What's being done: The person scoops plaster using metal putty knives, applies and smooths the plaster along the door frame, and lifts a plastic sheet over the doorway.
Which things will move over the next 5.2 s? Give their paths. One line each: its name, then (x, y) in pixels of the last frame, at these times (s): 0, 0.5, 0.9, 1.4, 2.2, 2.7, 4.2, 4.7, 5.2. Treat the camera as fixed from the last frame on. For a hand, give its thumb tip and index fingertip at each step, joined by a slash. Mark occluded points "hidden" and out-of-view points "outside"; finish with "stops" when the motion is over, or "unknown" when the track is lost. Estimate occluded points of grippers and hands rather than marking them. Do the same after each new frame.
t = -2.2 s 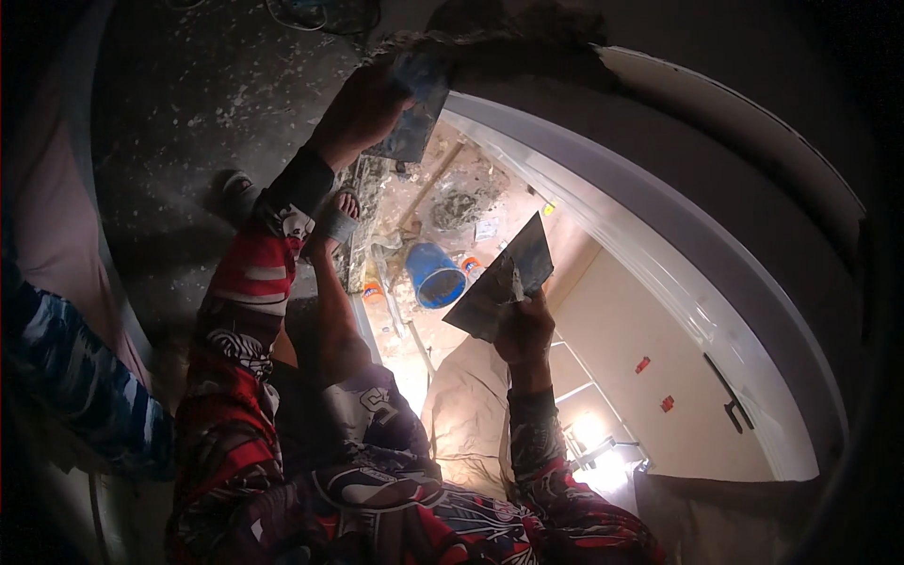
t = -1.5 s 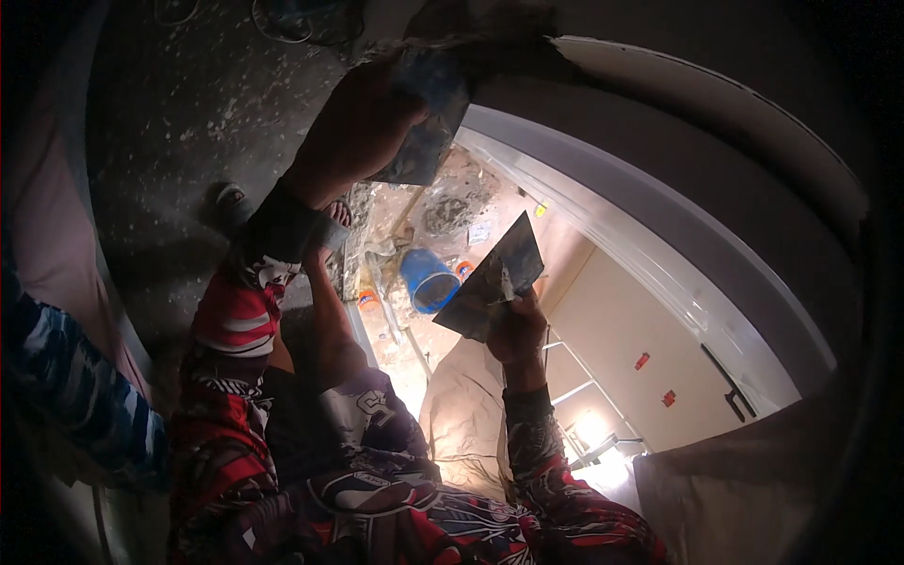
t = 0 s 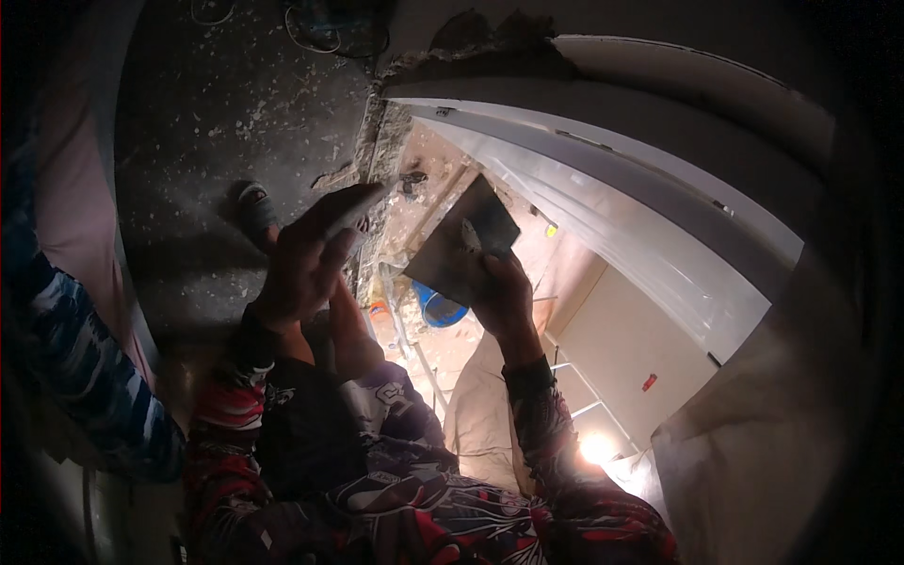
rectangular metal putty knife: (360, 208) (372, 217) (368, 224) (391, 233) (482, 85) (521, 88) (526, 91) (529, 108) (398, 179)
wide metal putty knife with handle: (463, 243) (486, 224) (477, 193) (474, 190) (506, 226) (508, 239) (511, 253) (511, 252) (492, 200)
left hand: (353, 232)/(374, 193) (339, 241)/(379, 201) (352, 255)/(390, 213) (384, 257)/(413, 226) (443, 137)/(468, 91) (493, 121)/(514, 86) (500, 113)/(514, 84) (491, 135)/(514, 107) (364, 200)/(390, 172)
right hand: (476, 267)/(474, 248) (504, 242)/(495, 223) (510, 218)/(499, 192) (497, 215)/(484, 191) (515, 253)/(510, 230) (523, 257)/(516, 232) (535, 271)/(522, 245) (532, 273)/(522, 244) (521, 225)/(511, 196)

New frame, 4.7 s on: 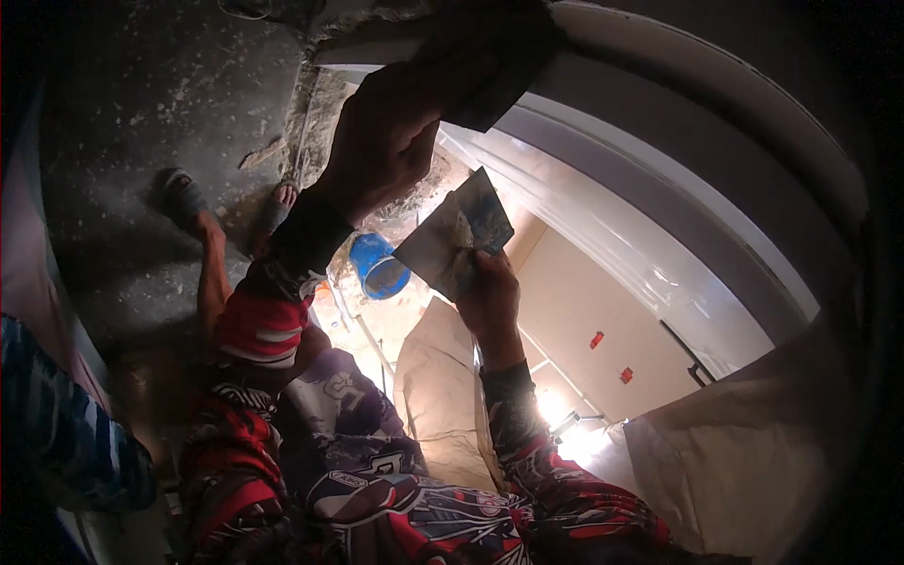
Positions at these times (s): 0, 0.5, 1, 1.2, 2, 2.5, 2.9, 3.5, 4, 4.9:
rectangular metal putty knife: (490, 78) (327, 167) (353, 220) (360, 226) (424, 39) (477, 64) (500, 74) (480, 49) (440, 36) (410, 36)
wide metal putty knife with handle: (458, 233) (436, 179) (419, 158) (416, 155) (445, 206) (456, 222) stops
left hand: (441, 107)/(473, 76) (287, 196)/(317, 158) (320, 258)/(370, 200) (339, 259)/(381, 213) (420, 65)/(430, 35) (469, 82)/(497, 57) (456, 96)/(485, 72) (457, 77)/(475, 47) (435, 55)/(454, 26) (397, 60)/(391, 40)
right hand: (482, 256)/(470, 223) (470, 206)/(459, 173) (442, 194)/(423, 178) (439, 188)/(422, 172) (454, 244)/(454, 218) (458, 259)/(462, 232) (460, 250)/(454, 231) (457, 251)/(457, 232) (468, 251)/(462, 234) (468, 248)/(465, 223)

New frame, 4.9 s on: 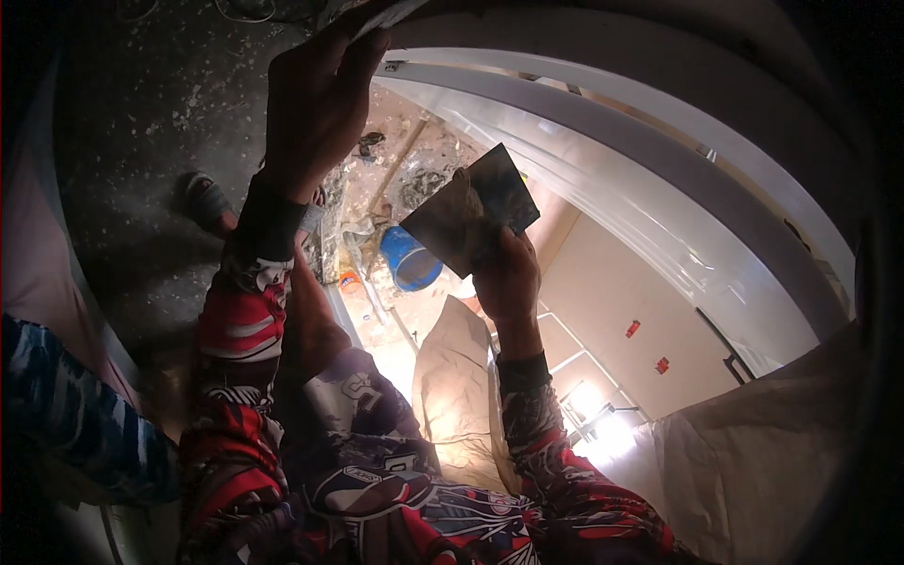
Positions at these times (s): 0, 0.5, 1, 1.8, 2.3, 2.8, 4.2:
rectangular metal putty knife: (391, 14) (440, 15) (476, 42) (379, 58) (425, 22) (455, 40) (372, 236)
left hand: (379, 40)/(374, 21) (435, 41)/(445, 4) (437, 72)/(449, 44) (342, 96)/(348, 69) (413, 45)/(423, 17) (432, 68)/(438, 37) (329, 269)/(381, 218)
right hand: (488, 237)/(484, 211) (479, 236)/(474, 225) (503, 231)/(491, 210) (471, 237)/(467, 215) (479, 239)/(475, 217) (479, 246)/(477, 227) (415, 228)/(386, 211)

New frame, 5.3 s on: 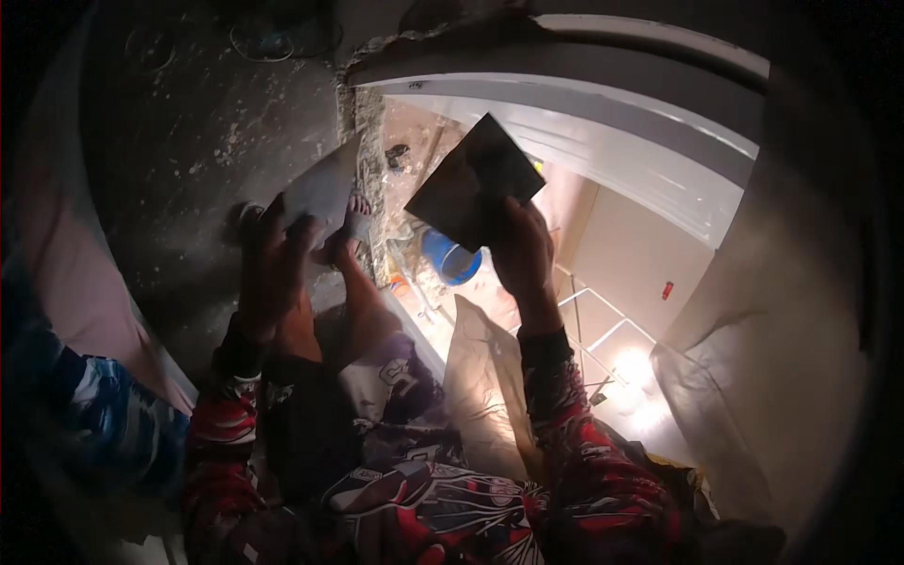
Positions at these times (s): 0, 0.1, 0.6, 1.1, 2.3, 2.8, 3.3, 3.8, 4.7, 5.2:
rectangular metal putty knife: (319, 195) (363, 196) (382, 231) (427, 241) (562, 96) (561, 87) (527, 83) (499, 98) (484, 123) (439, 128)
wide metal putty knife with handle: (476, 181) (475, 178) (451, 165) (481, 177) (530, 211) (523, 211) (517, 207) (505, 201) (496, 187) (488, 144)
left hand: (311, 226)/(300, 201) (336, 230)/(352, 197) (368, 264)/(406, 214) (413, 251)/(429, 216) (531, 142)/(566, 95) (515, 121)/(558, 91) (494, 131)/(509, 105) (476, 121)/(472, 101) (441, 151)/(464, 121) (387, 167)/(432, 119)
right hand: (483, 222)/(480, 211) (494, 218)/(490, 202) (484, 199)/(461, 186) (517, 198)/(493, 188) (542, 215)/(522, 200) (542, 215)/(521, 197) (541, 217)/(521, 200) (533, 220)/(518, 205) (520, 212)/(510, 194) (522, 169)/(502, 157)

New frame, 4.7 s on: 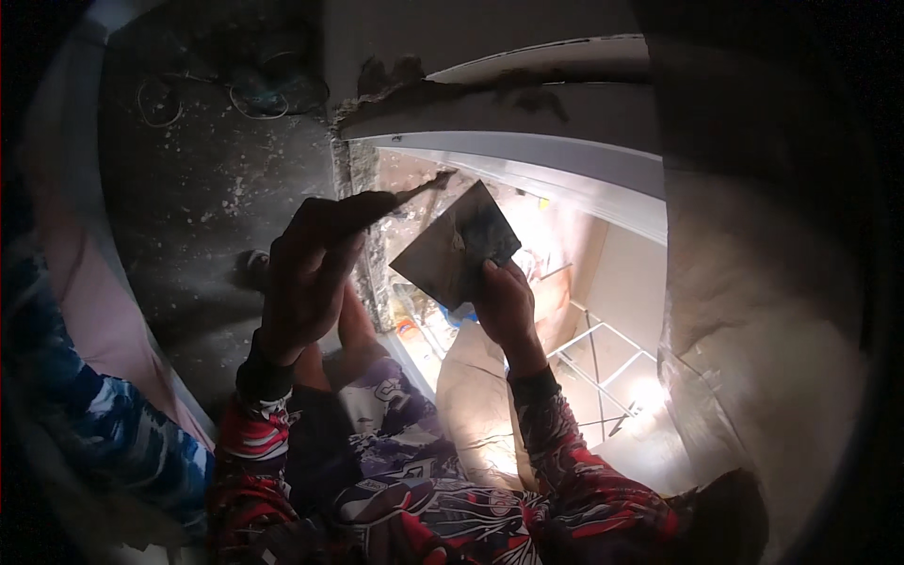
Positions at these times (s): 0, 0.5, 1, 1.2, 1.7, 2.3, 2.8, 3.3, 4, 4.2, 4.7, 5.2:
rectangular metal putty knife: (400, 198) (365, 205) (384, 260) (395, 259) (433, 115) (454, 133) (449, 145) (457, 123) (474, 100) (466, 92) (489, 155) (338, 191)
wide metal putty knife with handle: (458, 244) (440, 204) (439, 207) (454, 202) (477, 247) (484, 265) (479, 262) (482, 262) (476, 265) (475, 266) (470, 265) (427, 227)
left hand: (357, 233)/(378, 199) (321, 246)/(353, 199) (369, 283)/(407, 241) (368, 286)/(390, 254) (434, 144)/(450, 112) (447, 169)/(471, 123) (433, 177)/(448, 138) (449, 143)/(460, 112) (450, 134)/(454, 100) (446, 124)/(451, 93) (448, 171)/(468, 143) (329, 227)/(330, 205)
right hand: (482, 269)/(474, 250) (475, 227)/(458, 216) (463, 232)/(446, 226) (479, 227)/(463, 227) (498, 271)/(488, 262) (505, 285)/(495, 278) (506, 278)/(494, 272) (508, 283)/(495, 276) (506, 284)/(492, 273) (506, 285)/(491, 272) (503, 285)/(489, 271) (456, 253)/(442, 241)

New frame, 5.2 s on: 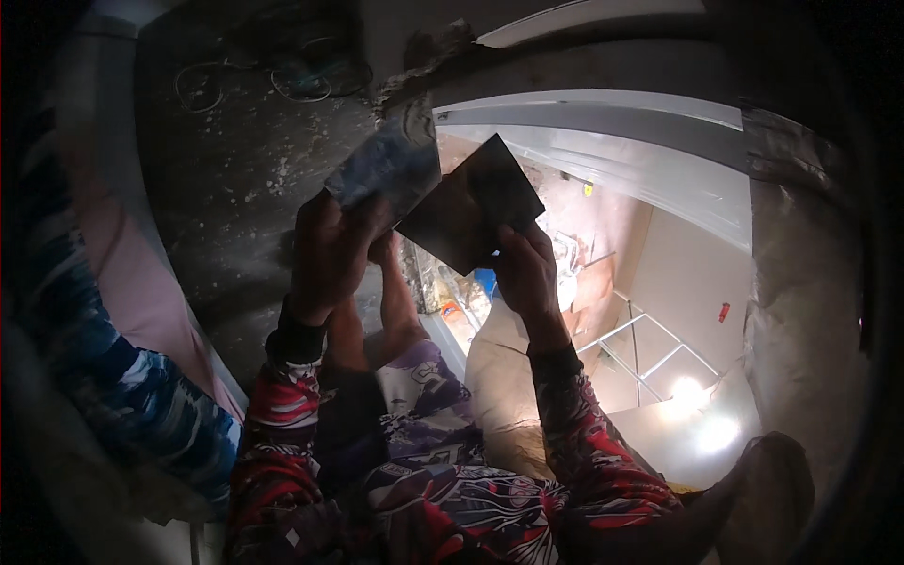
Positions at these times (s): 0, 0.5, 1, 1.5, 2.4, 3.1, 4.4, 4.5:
rectangular metal putty knife: (387, 165) (365, 221) (372, 229) (407, 203) (440, 120) (465, 139) (447, 127) (446, 128)
wide metal putty knife with handle: (473, 203) (466, 187) (462, 186) (479, 249) (506, 251) (488, 263) stops
left hand: (378, 200)/(378, 179) (341, 243)/(356, 213) (367, 238)/(358, 227) (392, 213)/(396, 192) (418, 154)/(427, 126) (446, 157)/(454, 130) (435, 169)/(445, 139) (434, 168)/(444, 139)
right hand: (502, 229)/(489, 218) (503, 216)/(482, 195) (484, 234)/(473, 225) (491, 272)/(481, 270) (527, 269)/(515, 260) (510, 281)/(500, 272) stops

